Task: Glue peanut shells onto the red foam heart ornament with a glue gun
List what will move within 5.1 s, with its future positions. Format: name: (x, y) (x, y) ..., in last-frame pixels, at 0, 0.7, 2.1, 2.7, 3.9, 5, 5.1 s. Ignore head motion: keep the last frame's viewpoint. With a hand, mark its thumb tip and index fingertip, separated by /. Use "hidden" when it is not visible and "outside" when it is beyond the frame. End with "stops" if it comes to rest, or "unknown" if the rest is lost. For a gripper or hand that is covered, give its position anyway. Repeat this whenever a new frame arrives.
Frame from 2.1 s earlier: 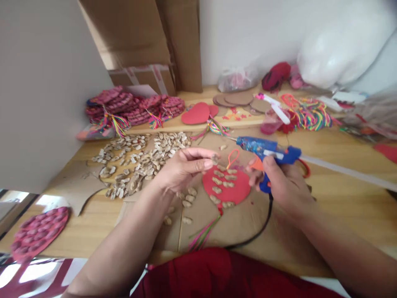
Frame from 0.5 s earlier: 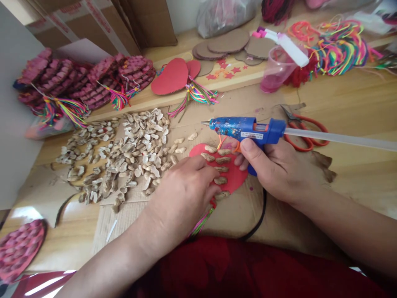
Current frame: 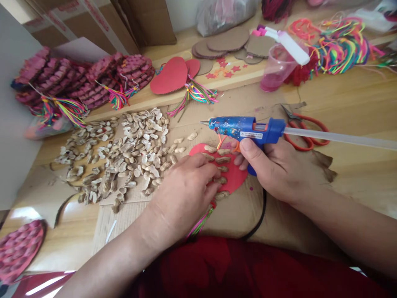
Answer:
blue hot glue gun: (250, 131) (249, 131) (248, 129) (248, 128) (256, 120) (257, 108) (261, 107)
left hand: (218, 179)/(221, 180) (216, 177)/(218, 182) (211, 198)/(220, 180) (209, 196)/(220, 179) (213, 192)/(220, 181) (191, 167)/(199, 167) (188, 164)/(202, 159)
right hand: (240, 144)/(236, 154) (240, 145)/(235, 153) (243, 137)/(231, 146) (243, 136)/(233, 145) (246, 122)/(242, 141) (251, 97)/(248, 116) (255, 94)/(249, 117)

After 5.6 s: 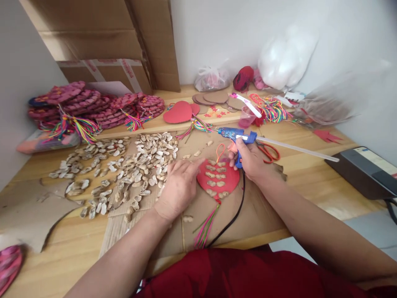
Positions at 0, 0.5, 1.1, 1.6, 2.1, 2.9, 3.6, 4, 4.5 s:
left hand: (194, 171)/(205, 161) (201, 174)/(207, 163) (208, 185)/(208, 156) (203, 185)/(208, 160) (205, 187)/(208, 160) (201, 175)/(206, 164) (208, 182)/(205, 185) (211, 189)/(213, 188) (209, 184)/(214, 181)

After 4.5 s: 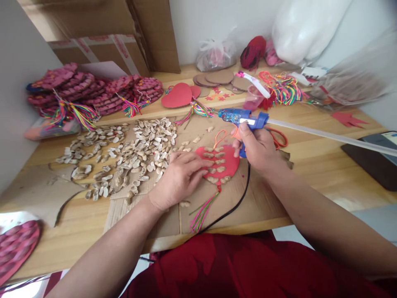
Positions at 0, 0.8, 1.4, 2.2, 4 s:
peanut shell half: (212, 180) (212, 180) (213, 180) (213, 180) (205, 156)
left hand: (206, 171)/(212, 167) (207, 171)/(207, 172) (212, 180)/(212, 178) (214, 181)/(217, 176) (207, 164)/(209, 156)

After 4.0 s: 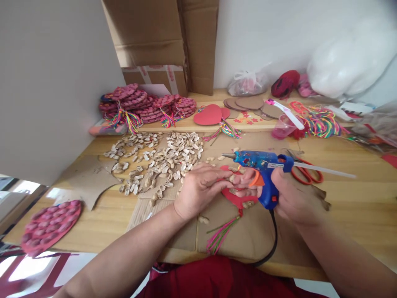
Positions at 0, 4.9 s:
peanut shell half: (234, 178) (212, 161)
left hand: (234, 185)/(236, 178) (213, 162)/(215, 161)

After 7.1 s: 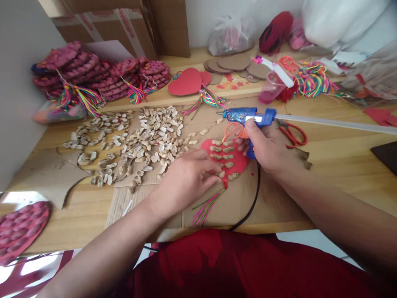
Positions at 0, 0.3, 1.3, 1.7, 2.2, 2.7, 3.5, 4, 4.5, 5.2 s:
left hand: (223, 177)/(224, 176) (224, 178)/(221, 181) (223, 180)/(219, 179) (225, 179)/(225, 176) (224, 175)/(226, 178) (223, 175)/(222, 180) (220, 174)/(222, 175) (220, 174)/(222, 174) (219, 174)/(222, 175) (232, 180)/(229, 175)

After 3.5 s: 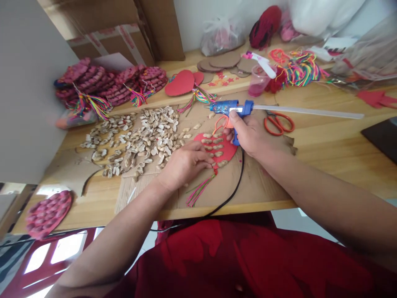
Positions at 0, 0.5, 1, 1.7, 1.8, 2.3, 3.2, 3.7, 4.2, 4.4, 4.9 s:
left hand: (211, 163)/(213, 163) (211, 162)/(213, 162) (210, 162)/(213, 163) (222, 167)/(219, 163) (222, 166)/(219, 163) (220, 163)/(216, 164) (218, 163)/(216, 165) (216, 162)/(216, 163) stops

